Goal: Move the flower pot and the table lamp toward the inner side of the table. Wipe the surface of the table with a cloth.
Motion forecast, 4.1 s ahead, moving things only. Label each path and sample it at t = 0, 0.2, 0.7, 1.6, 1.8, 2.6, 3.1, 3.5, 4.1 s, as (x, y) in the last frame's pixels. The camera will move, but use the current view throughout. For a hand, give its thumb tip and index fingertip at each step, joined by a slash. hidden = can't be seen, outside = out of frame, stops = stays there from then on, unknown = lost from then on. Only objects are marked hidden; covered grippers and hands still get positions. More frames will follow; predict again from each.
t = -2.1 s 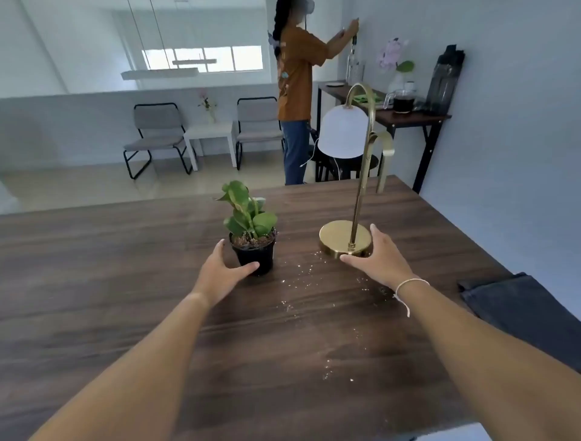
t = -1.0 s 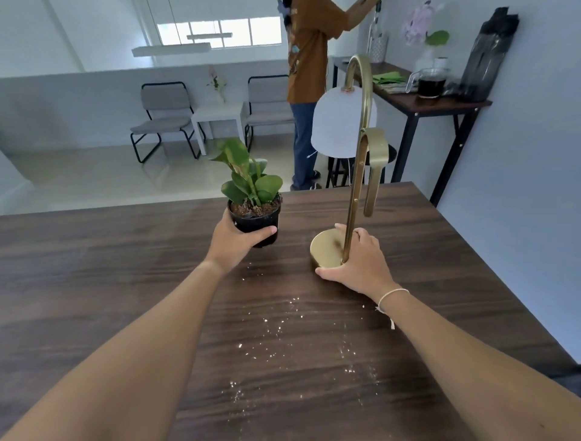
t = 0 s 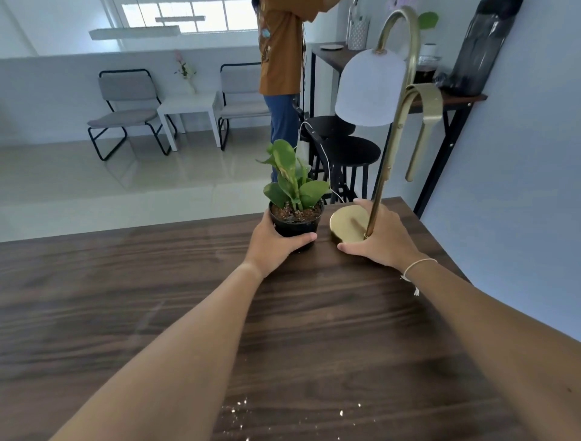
brass table lamp with white shade: (395, 136) (399, 136) (391, 151) stops
dark grey cloth: outside outside outside outside outside outside (476, 378) (303, 321) (265, 335)
left hand: (317, 236)/(291, 207) (316, 235)/(290, 208) (305, 252)/(262, 216) outside outside outside outside outside outside
right hand: (338, 246)/(353, 200) (339, 245)/(357, 198) (341, 250)/(372, 201) outside outside outside outside/(521, 429) (262, 355)/(271, 312) (177, 366)/(197, 341)

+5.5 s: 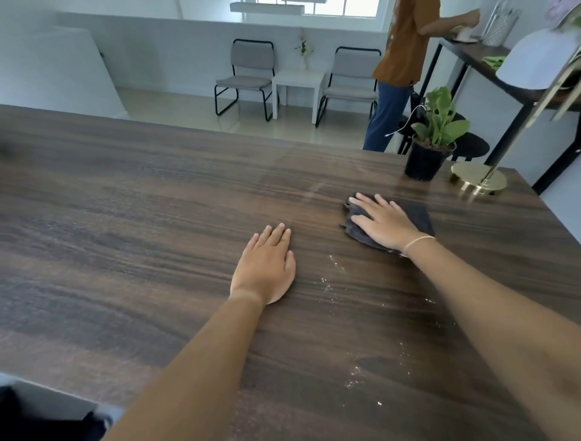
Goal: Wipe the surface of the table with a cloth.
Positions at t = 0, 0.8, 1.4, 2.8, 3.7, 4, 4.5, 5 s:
dark grey cloth: (390, 224) (349, 340) (361, 421) (498, 280) (381, 201) (442, 226) (519, 313) (312, 389)
left hand: (289, 248)/(287, 224) (258, 286)/(258, 255) (264, 292)/(268, 261) (359, 275)/(354, 240) (358, 272)/(353, 238) (359, 274)/(353, 240) (331, 268)/(330, 238) (242, 269)/(248, 243)
right hand: (354, 214)/(348, 197) (298, 327)/(292, 288) (302, 394)/(302, 328) (456, 278)/(431, 250) (346, 196)/(338, 182) (407, 222)/(394, 205) (468, 293)/(458, 263) (265, 375)/(266, 318)

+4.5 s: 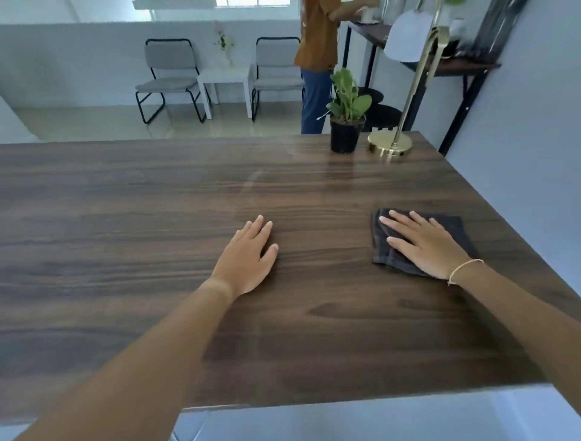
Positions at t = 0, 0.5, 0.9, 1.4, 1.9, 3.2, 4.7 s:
dark grey cloth: (422, 243) (296, 320) (259, 322) (286, 215) (303, 187) (346, 279) (412, 206)
left hand: (274, 244)/(270, 218) (192, 264)/(194, 239) (177, 260)/(187, 239) (168, 228)/(172, 209) (178, 205)/(182, 188) (196, 245)/(204, 223) (302, 224)/(298, 203)
right hand: (388, 238)/(378, 216) (224, 343)/(220, 299) (182, 340)/(185, 296) (239, 209)/(238, 193) (263, 176)/(260, 164) (293, 272)/(293, 246) (391, 195)/(382, 181)

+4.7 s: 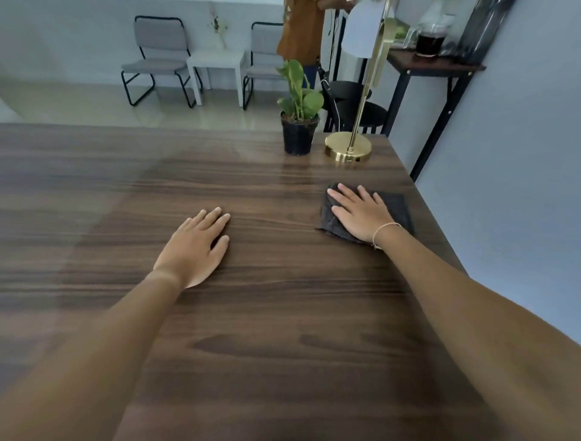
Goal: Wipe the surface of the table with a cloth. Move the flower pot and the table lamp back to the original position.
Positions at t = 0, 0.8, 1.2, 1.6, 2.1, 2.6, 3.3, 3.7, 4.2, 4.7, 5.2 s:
green plant in black pot: (300, 119) (300, 119) (300, 119) (300, 119) (300, 119) (300, 119) (299, 118) (290, 120) (249, 139) (217, 151) (215, 151)
brass table lamp with white shade: (369, 77) (369, 77) (369, 77) (369, 77) (369, 77) (369, 77) (378, 65) (375, 67) (358, 81) (342, 90) (341, 92)
dark grey cloth: (365, 216) (406, 250) (415, 308) (399, 315) stops
left hand: (224, 234)/(227, 209) (223, 237)/(225, 214) (225, 256)/(225, 231) (230, 257)/(233, 227) (257, 204)/(251, 179) (283, 165)/(266, 143) (312, 141)/(294, 124) (304, 144)/(284, 129) (264, 165)/(242, 145) (237, 179)/(214, 158) (231, 186)/(210, 161)
right hand: (334, 206)/(328, 189) (372, 242)/(363, 220) (377, 309)/(362, 277) (353, 258)/(353, 235) (341, 188)/(353, 167) (330, 157)/(363, 127) (326, 151)/(352, 116) (324, 152)/(348, 124) (304, 178)/(330, 143) (289, 190)/(317, 154) (287, 194)/(325, 160)

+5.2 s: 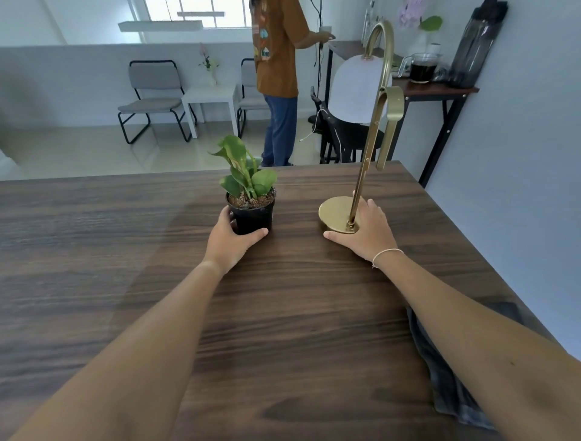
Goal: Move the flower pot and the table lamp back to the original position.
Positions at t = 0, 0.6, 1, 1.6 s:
brass table lamp with white shade: (373, 132) (371, 145) stops
dark grey cloth: (458, 368) (458, 368) (458, 368) (463, 340)
left hand: (267, 230)/(241, 205) (268, 271)/(225, 240) (298, 336)/(261, 291) (429, 316)/(400, 285)
right hand: (323, 232)/(354, 194) (362, 261)/(390, 219) (415, 306)/(422, 269) (492, 322)/(513, 302)

